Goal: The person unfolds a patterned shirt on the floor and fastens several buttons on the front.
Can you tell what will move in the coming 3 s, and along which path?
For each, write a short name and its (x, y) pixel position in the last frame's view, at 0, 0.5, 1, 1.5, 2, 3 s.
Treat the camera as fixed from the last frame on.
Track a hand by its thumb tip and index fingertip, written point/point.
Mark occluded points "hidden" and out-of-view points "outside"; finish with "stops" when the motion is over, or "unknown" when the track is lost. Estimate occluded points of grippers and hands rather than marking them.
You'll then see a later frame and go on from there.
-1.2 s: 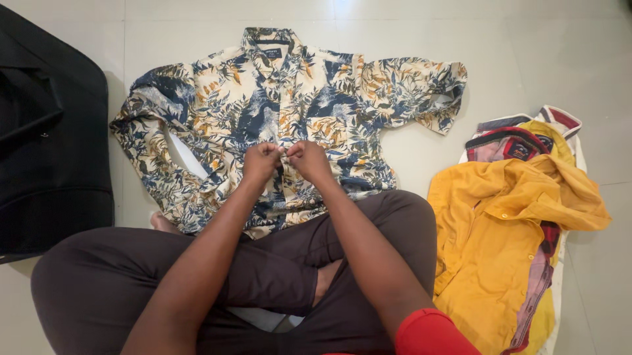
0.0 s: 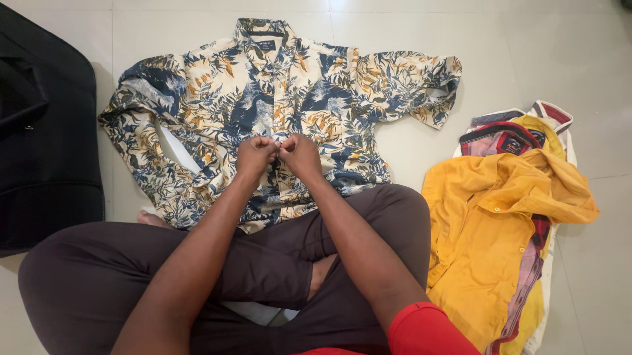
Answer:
leaf-patterned shirt: (278, 123) (277, 122) (277, 122) (281, 124) (279, 124) (278, 137)
left hand: (277, 144)/(276, 145) (275, 145)/(273, 143) (276, 145)/(273, 143) (279, 146)/(275, 145) (278, 149)/(276, 145) (283, 188)/(242, 148)
right hand: (281, 151)/(286, 148) (282, 151)/(284, 149) (282, 151)/(285, 150) (284, 148)/(287, 149) (288, 148)/(286, 149) (297, 178)/(327, 130)

